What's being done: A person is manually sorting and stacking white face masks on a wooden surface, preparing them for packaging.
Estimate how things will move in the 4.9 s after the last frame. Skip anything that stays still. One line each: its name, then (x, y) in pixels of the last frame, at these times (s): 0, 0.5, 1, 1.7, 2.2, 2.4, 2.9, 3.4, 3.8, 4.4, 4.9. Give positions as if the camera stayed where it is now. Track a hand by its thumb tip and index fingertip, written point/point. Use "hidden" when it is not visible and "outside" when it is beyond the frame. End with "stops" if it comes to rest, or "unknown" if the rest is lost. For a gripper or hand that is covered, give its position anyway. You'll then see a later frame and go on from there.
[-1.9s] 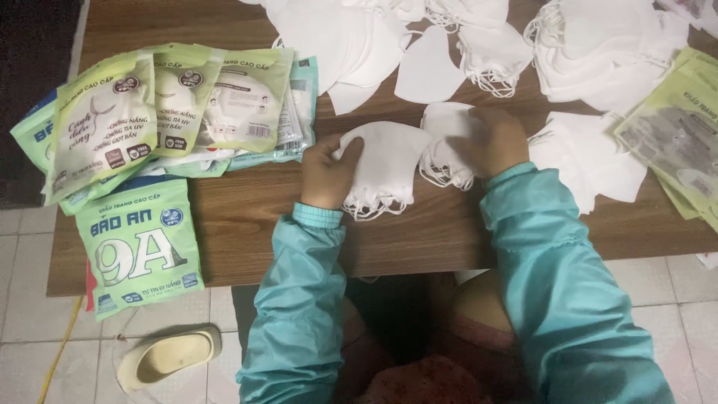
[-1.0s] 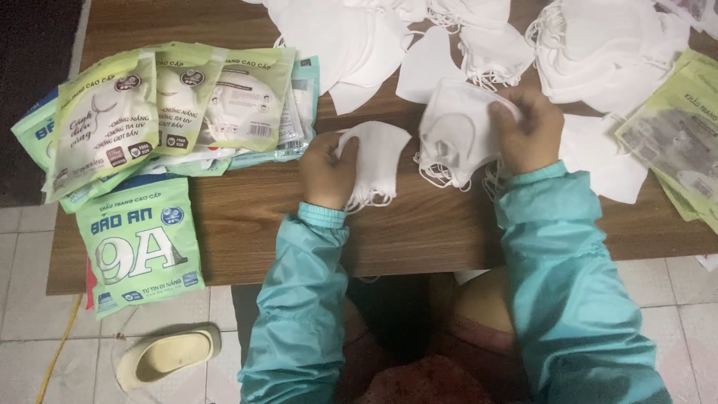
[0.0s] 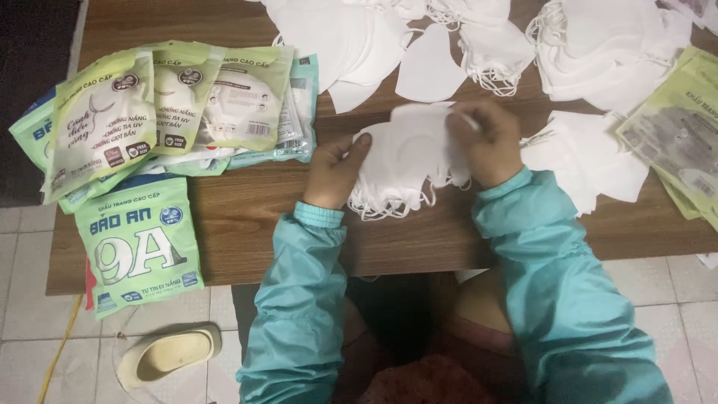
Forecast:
stack of white face masks: (390, 166) (397, 169) (386, 161) (387, 162) (392, 164) (384, 167) (393, 165) (391, 154) (394, 151) (349, 125) (359, 135)
white face mask: hidden hidden (453, 135) (455, 135) (466, 103) (443, 122) (406, 150) (393, 143) (397, 142) hidden hidden
white face mask: hidden hidden hidden hidden hidden hidden hidden hidden hidden (443, 134) (457, 137)
left hand: (366, 135)/(369, 140) (362, 136)/(370, 145) (360, 135)/(359, 135) (363, 137)/(363, 137) (369, 139)/(367, 138) (365, 134)/(364, 133) (370, 133)/(376, 136) (353, 133)/(364, 128) (348, 130)/(359, 125) (310, 131)/(310, 110) (325, 133)/(327, 112)
right hand: (451, 119)/(450, 110) (429, 135)/(424, 127) (458, 143)/(476, 113) (466, 148)/(480, 133) (488, 99)/(506, 93) (463, 120)/(475, 97) (426, 148)/(431, 134) (449, 119)/(451, 114) (417, 144)/(425, 121) (451, 125)/(447, 108) (469, 150)/(492, 121)

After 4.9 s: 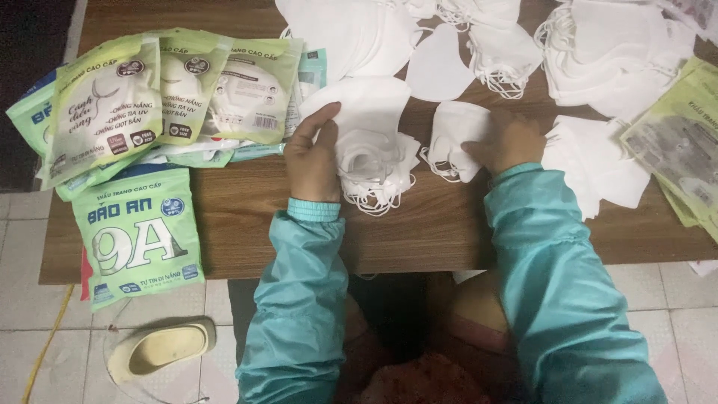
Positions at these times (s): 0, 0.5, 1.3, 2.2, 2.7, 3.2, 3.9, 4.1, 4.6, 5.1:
stack of white face masks: (365, 129) (369, 135) (400, 151) (385, 146) (385, 146) (384, 148) (380, 162) (392, 150) (384, 148) (382, 150)
white face mask: (460, 135) (459, 133) (404, 146) hidden hidden hidden hidden hidden hidden hidden
white face mask: hidden hidden hidden (461, 129) (461, 131) (463, 120) (412, 132) (397, 142) hidden hidden
left hand: (331, 126)/(333, 105) (338, 128)/(348, 110) (376, 127)/(377, 130) (358, 119)/(359, 117) (359, 125)/(332, 84) (358, 131)/(363, 116) (351, 111)/(360, 116) (371, 118)/(372, 121) (361, 122)/(361, 126) (357, 121)/(361, 127)
right hand: (471, 149)/(494, 120) (478, 129)/(488, 115) (440, 127)/(432, 128) (473, 145)/(496, 114) (474, 147)/(496, 119) (487, 116)/(495, 109) (428, 145)/(423, 117) (413, 158)/(410, 126) (472, 143)/(475, 121) (480, 145)/(480, 121)

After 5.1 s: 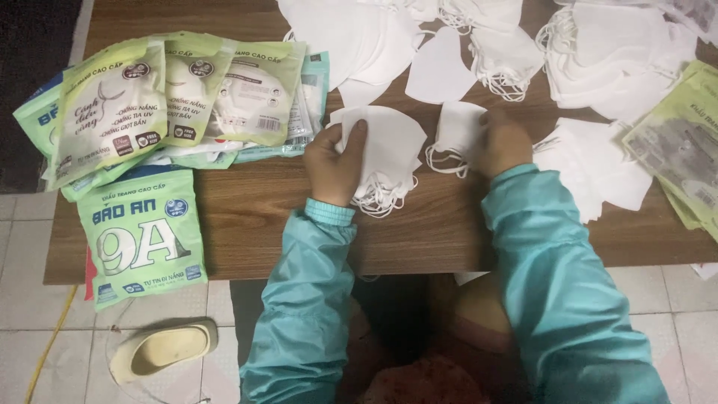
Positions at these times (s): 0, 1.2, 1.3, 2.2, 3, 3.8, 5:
stack of white face masks: (385, 151) (338, 112) (342, 117) (379, 158) (391, 170) (403, 173) (387, 156)
small pile of white face masks: hidden (397, 156) (417, 144) (497, 122) stops
left hand: (360, 122)/(363, 128) (299, 112)/(298, 106) (307, 115)/(305, 107) (335, 108)/(342, 124) (379, 127)/(374, 125) (394, 135)/(385, 132) (353, 118)/(372, 133)
right hand: (482, 146)/(482, 123) (381, 193)/(373, 176) (400, 173)/(397, 160) (393, 188)/(396, 144) (393, 185)/(399, 164) (417, 144)/(408, 122) (424, 146)/(415, 135)

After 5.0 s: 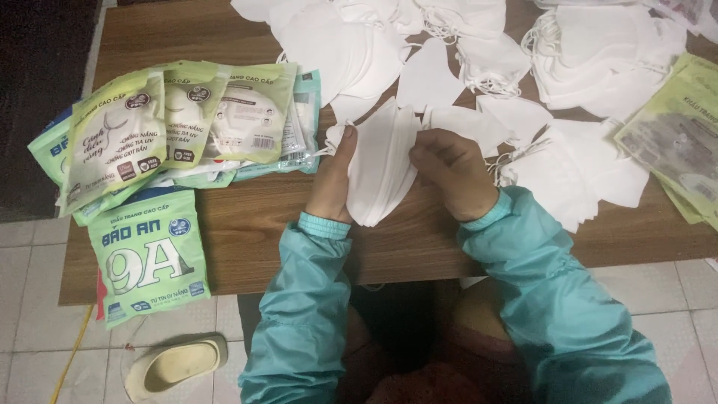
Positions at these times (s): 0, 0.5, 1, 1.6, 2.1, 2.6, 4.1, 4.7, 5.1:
left hand: (347, 129)/(367, 141) (345, 128)/(366, 136) (347, 126)/(367, 136) (350, 125)/(368, 138) (347, 127)/(365, 140) (348, 126)/(367, 140) (351, 126)/(370, 139) (355, 127)/(366, 142) (378, 159)/(369, 152)
right hand: (415, 152)/(407, 141) (414, 155)/(416, 109) (412, 151)/(409, 124) (420, 148)/(415, 116) (410, 153)/(407, 133) (415, 154)/(408, 136) (407, 163)/(410, 122) (413, 154)/(420, 103) (399, 156)/(414, 116)

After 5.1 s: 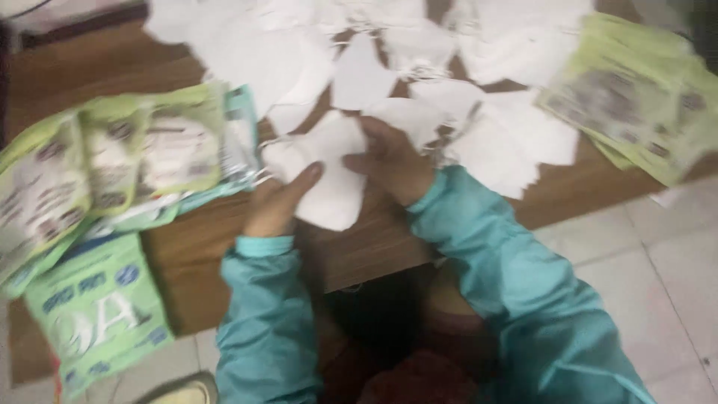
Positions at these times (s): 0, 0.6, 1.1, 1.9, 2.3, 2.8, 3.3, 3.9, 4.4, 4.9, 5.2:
stack of white face masks: (328, 168) (284, 157) (265, 147) (399, 84) (404, 115) (385, 121) (368, 159) (362, 183) (366, 156) (353, 194) (373, 183)
green mask packaging bag: (606, 90) (595, 87) (461, 96) (336, 172) (326, 187) (311, 221) (319, 220) (291, 206) (314, 219) (333, 238) (313, 203)
left hand: (314, 170)/(307, 164) (266, 158)/(261, 144) (237, 149)/(242, 139) (328, 156)/(309, 144) (350, 174)/(350, 165) (374, 189)/(357, 169) (355, 190)/(348, 167) (329, 174)/(321, 157) (332, 170)/(327, 159) (339, 173)/(335, 168) (338, 169)/(336, 167)
right hand: (335, 164)/(343, 121) (573, 117)/(577, 114) (448, 101)/(442, 83) (379, 91)/(410, 84) (401, 96)/(417, 103) (395, 102)/(391, 98) (370, 140)/(366, 130) (357, 180)/(353, 150) (372, 150)/(369, 133) (363, 176)/(355, 163) (371, 164)/(376, 152)

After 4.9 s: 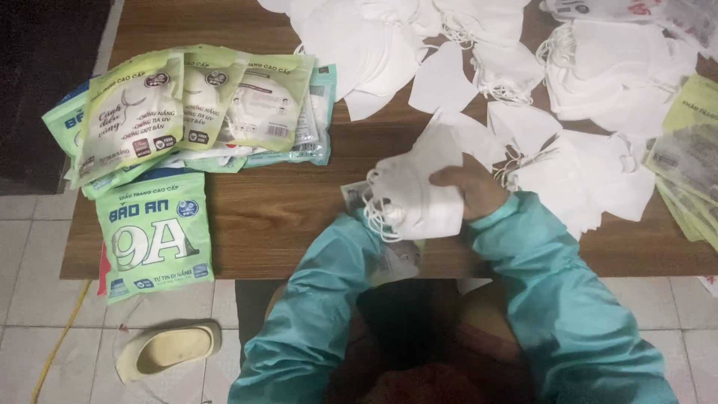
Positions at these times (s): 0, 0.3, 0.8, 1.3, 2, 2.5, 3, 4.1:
stack of white face masks: (417, 193) (436, 188) (426, 187) (426, 194) (413, 204) (322, 223) (240, 229) (266, 212)
green mask packaging bag: (384, 230) (374, 192) (379, 166) (381, 154) (418, 194) (336, 214) (246, 229) (268, 208)
left hand: (401, 171)/(396, 165) (402, 166)/(399, 164) (400, 166)/(401, 161) (418, 173)/(420, 171) (400, 173)/(353, 132) (312, 242)/(290, 229) (256, 252)/(257, 237) (387, 124)/(391, 119)
right hand: (431, 178)/(425, 164) (440, 168)/(444, 159) (419, 183)/(427, 158) (425, 158)/(421, 157) (437, 181)/(430, 180) (397, 185)/(394, 201) (391, 184)/(384, 177) (472, 144)/(504, 108)

